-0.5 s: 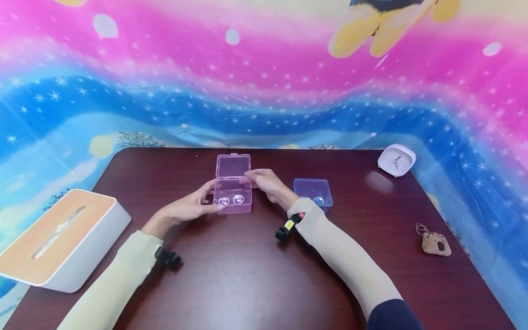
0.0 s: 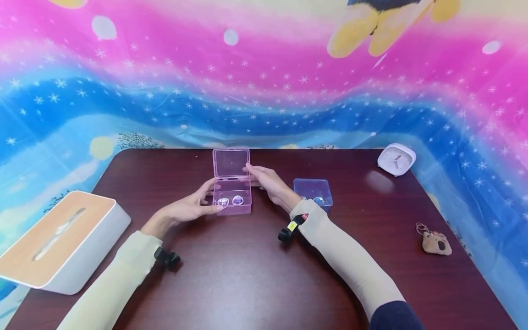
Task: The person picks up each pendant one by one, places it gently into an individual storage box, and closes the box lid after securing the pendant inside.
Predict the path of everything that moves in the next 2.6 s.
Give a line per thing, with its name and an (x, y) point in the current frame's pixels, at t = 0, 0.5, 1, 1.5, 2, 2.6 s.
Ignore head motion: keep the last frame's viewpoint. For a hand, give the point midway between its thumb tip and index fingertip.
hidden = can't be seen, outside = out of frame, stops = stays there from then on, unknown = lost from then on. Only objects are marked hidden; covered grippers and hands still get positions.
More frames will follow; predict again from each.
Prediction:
right hand: (241, 166) (241, 162) (241, 174) (242, 187) (242, 193) (240, 193)

